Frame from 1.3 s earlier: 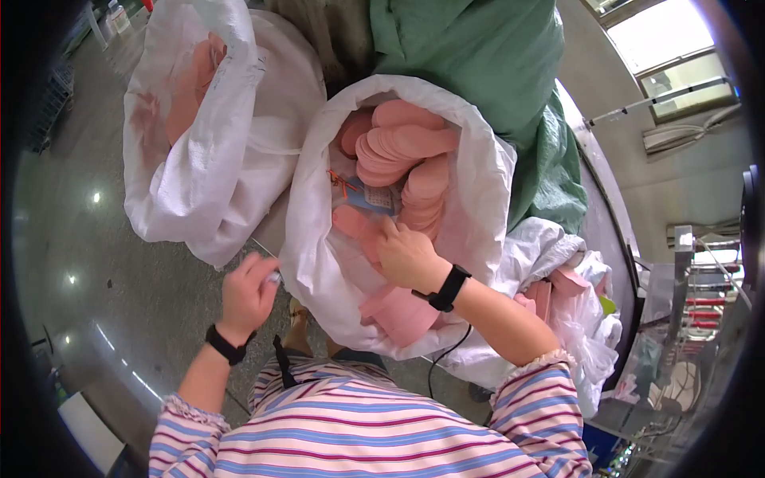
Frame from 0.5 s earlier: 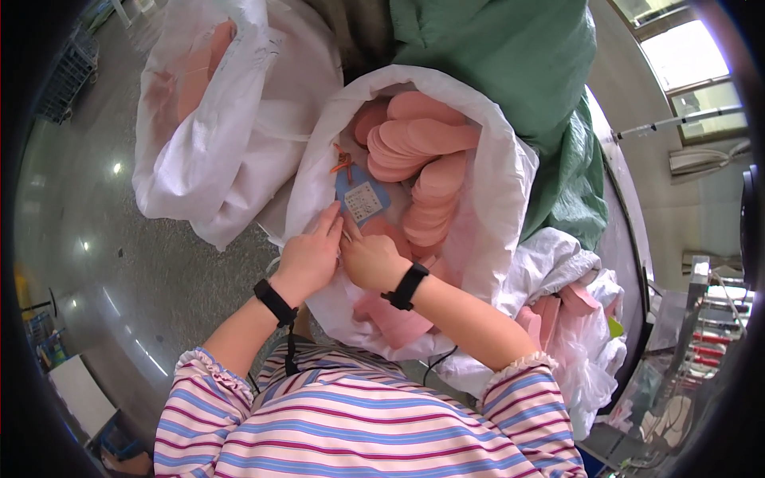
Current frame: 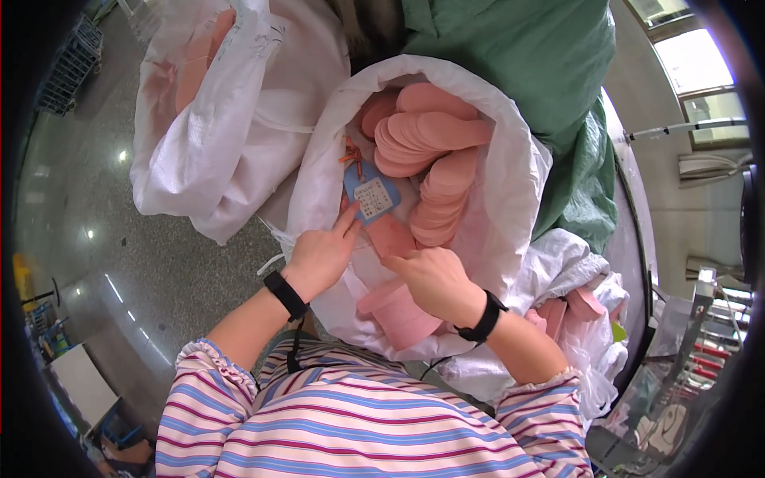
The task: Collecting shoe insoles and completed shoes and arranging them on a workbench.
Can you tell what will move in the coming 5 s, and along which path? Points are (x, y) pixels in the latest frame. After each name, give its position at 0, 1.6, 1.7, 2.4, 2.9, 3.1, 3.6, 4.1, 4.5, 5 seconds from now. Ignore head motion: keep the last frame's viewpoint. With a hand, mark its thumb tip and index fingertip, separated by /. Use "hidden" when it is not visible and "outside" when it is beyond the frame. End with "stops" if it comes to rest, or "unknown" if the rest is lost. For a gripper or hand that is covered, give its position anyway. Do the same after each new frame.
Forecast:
folded white strip: hidden (333, 347) (336, 349) (350, 347) (334, 346) (333, 341) (336, 340) (341, 322) (415, 272) (421, 261)
left hand: (337, 248)/(352, 223) (338, 344)/(348, 323) (341, 348)/(353, 326) (348, 344)/(361, 330) (335, 341)/(345, 328) (335, 340)/(345, 326) (340, 339)/(351, 324) (348, 319)/(360, 303) (413, 267)/(427, 232) (425, 230)/(437, 196)
right hand: (411, 280)/(399, 271) (409, 338)/(409, 311) (411, 336)/(411, 310) (405, 264)/(409, 263) (402, 252)/(404, 247) (404, 254)/(410, 250) (466, 176)/(467, 169) (456, 178)/(460, 168) (454, 171)/(456, 159) (447, 185)/(447, 179)

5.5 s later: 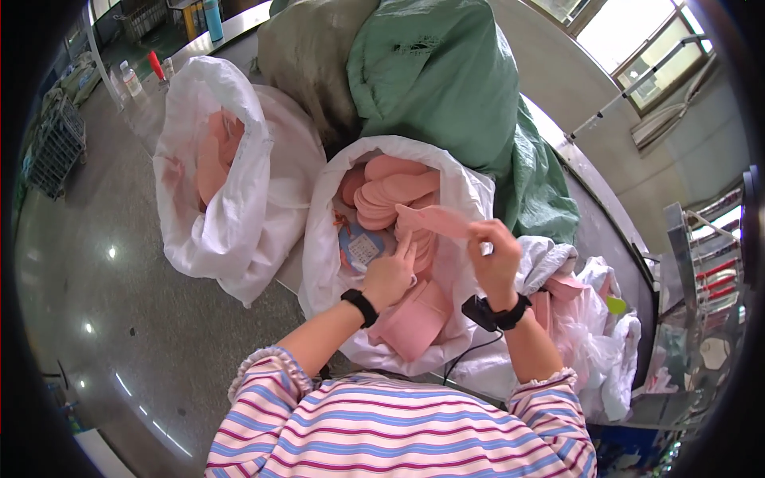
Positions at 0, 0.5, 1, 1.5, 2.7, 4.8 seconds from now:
pink insole with red markings: (438, 220) (353, 270) (199, 363) (151, 384) hidden hidden
folded white strip: (412, 280) (309, 327) (198, 406) (166, 428) outside hidden
left hand: (409, 273)/(411, 244) (317, 321)/(280, 281) (205, 399)/(173, 383) (171, 422)/(151, 420) unknown
right hand: (474, 235)/(471, 227) (417, 248)/(411, 250) (214, 341)/(214, 338) (143, 358)/(142, 350) (108, 365)/(111, 362) unknown

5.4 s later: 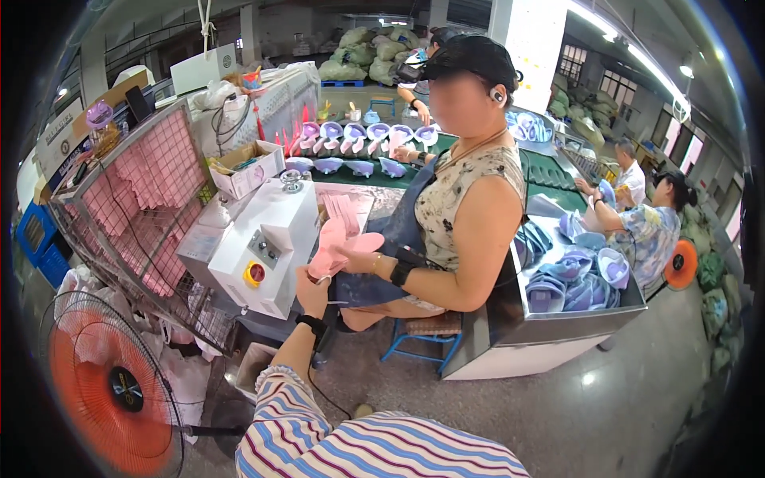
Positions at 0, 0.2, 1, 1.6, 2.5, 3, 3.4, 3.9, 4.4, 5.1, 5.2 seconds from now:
folded white strip: (331, 299) (324, 292) (554, 455) (600, 455) (663, 381) (686, 343) (688, 302) (680, 256) (667, 228) (640, 191) (637, 192)
left hand: (325, 276)/(311, 269) (327, 272)/(312, 263) (561, 451)/(556, 457) (602, 450)/(603, 448) (671, 380)/(673, 369) (687, 341)/(684, 341) (688, 302)/(686, 302) (679, 262)/(680, 261) (665, 228)/(664, 228) (643, 194)/(641, 194) (639, 195)/(637, 194)
right hand: (461, 441)/(462, 443) (456, 441)/(456, 442) (530, 464)/(532, 454) (599, 460)/(597, 461) (667, 385)/(666, 385) (688, 343)/(685, 345) (690, 301)/(688, 304) (685, 260)/(684, 262) (670, 229)/(669, 231) (649, 215)/(649, 216) (647, 218)/(647, 219)

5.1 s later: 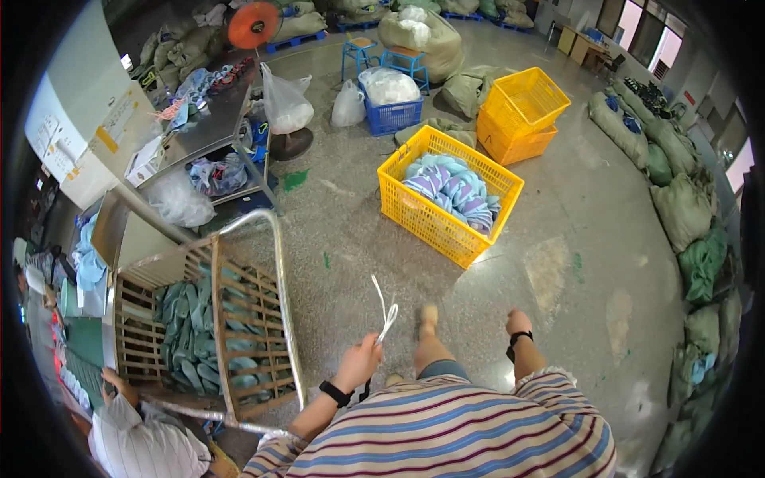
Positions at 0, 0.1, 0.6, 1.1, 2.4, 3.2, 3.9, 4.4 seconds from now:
folded white strip: (386, 317) (380, 306) (327, 258) (305, 216) hidden hidden hidden hidden
bundle of blue and purple shoe uppers: (452, 195) (452, 195) (440, 183) (438, 203) (368, 44) (230, 26) (211, 110) (200, 92)
left hand: (379, 349)/(379, 340) (374, 335)/(372, 324) (327, 267)/(327, 275) (302, 221)/(302, 226) (293, 93)/(288, 94) (233, 47)/(216, 50) (198, 144)/(185, 148) (223, 98)/(208, 102)
right hand: (508, 321)/(509, 318) (505, 318)/(507, 315) (433, 198)/(448, 197) (435, 207)/(447, 219) (386, 23)/(381, 31) (243, 25)/(236, 24) (254, 105)/(252, 112) (226, 98)/(221, 100)

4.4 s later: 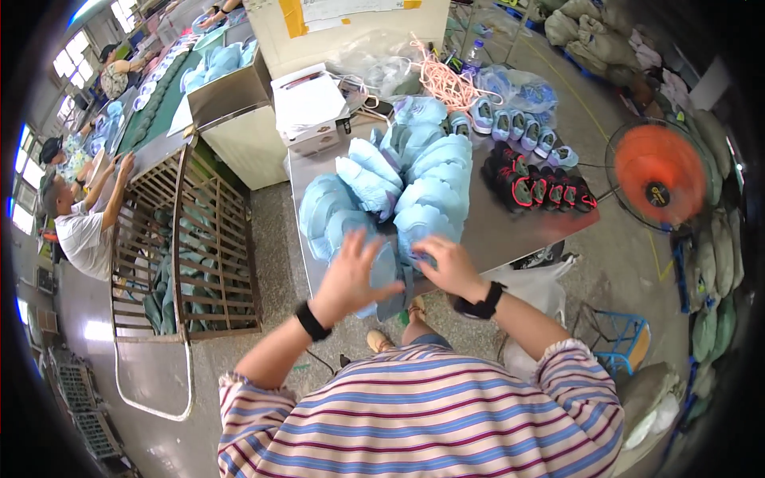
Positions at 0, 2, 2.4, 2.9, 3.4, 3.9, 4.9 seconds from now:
bundle of blue and purple shoe uppers: (394, 203) (392, 193) (392, 186) (384, 180) (393, 186) (401, 189) (398, 192)
left hand: (391, 279)/(379, 234) (336, 207)/(321, 194) (328, 232)/(342, 213) (324, 195)/(331, 182) (367, 181)/(365, 179) (366, 192)/(362, 180) (379, 193)/(385, 192)
right hand: (415, 268)/(412, 253) (357, 180)/(376, 138) (384, 158)/(395, 136) (401, 162)/(392, 162) (391, 154)/(378, 153) (439, 174)/(433, 174) (418, 185)/(432, 184)

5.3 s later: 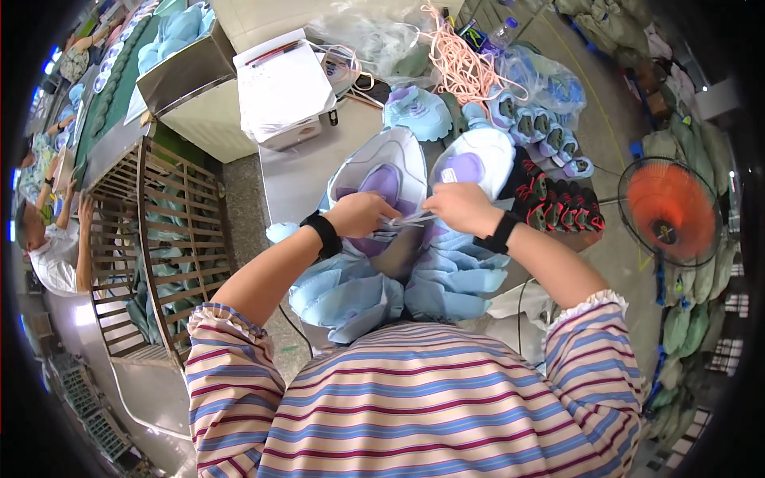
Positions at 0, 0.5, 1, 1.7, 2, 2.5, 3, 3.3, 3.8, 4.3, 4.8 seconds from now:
bundle of blue and purple shoe uppers: (406, 233) (393, 228) (393, 212) (389, 233) (381, 216) (378, 208) (382, 205) (407, 202) (424, 212) (421, 210) (421, 192)
white tie string: (410, 219) (390, 216) (411, 203) (365, 158) (361, 158) (366, 94) (367, 100) (368, 104) (368, 110) (423, 292) (419, 284)
left hand: (377, 223)/(397, 218) (376, 223)/(391, 212) (379, 211)/(379, 208) (356, 167)/(349, 170) (356, 158)/(354, 158) (346, 202)/(346, 189) (344, 175)/(342, 154) (427, 307)/(428, 262) (417, 306)/(407, 263) (405, 309)/(400, 304) (365, 150)/(342, 126)
right hand: (439, 210)/(439, 213) (408, 222)/(415, 212) (496, 292)/(504, 290) (429, 152)/(448, 150) (374, 194)/(383, 169) (360, 87)/(363, 95) (443, 208)/(430, 101) (458, 294)/(466, 241) (451, 306)/(444, 268) (492, 265)/(480, 250) (486, 275)/(484, 251)

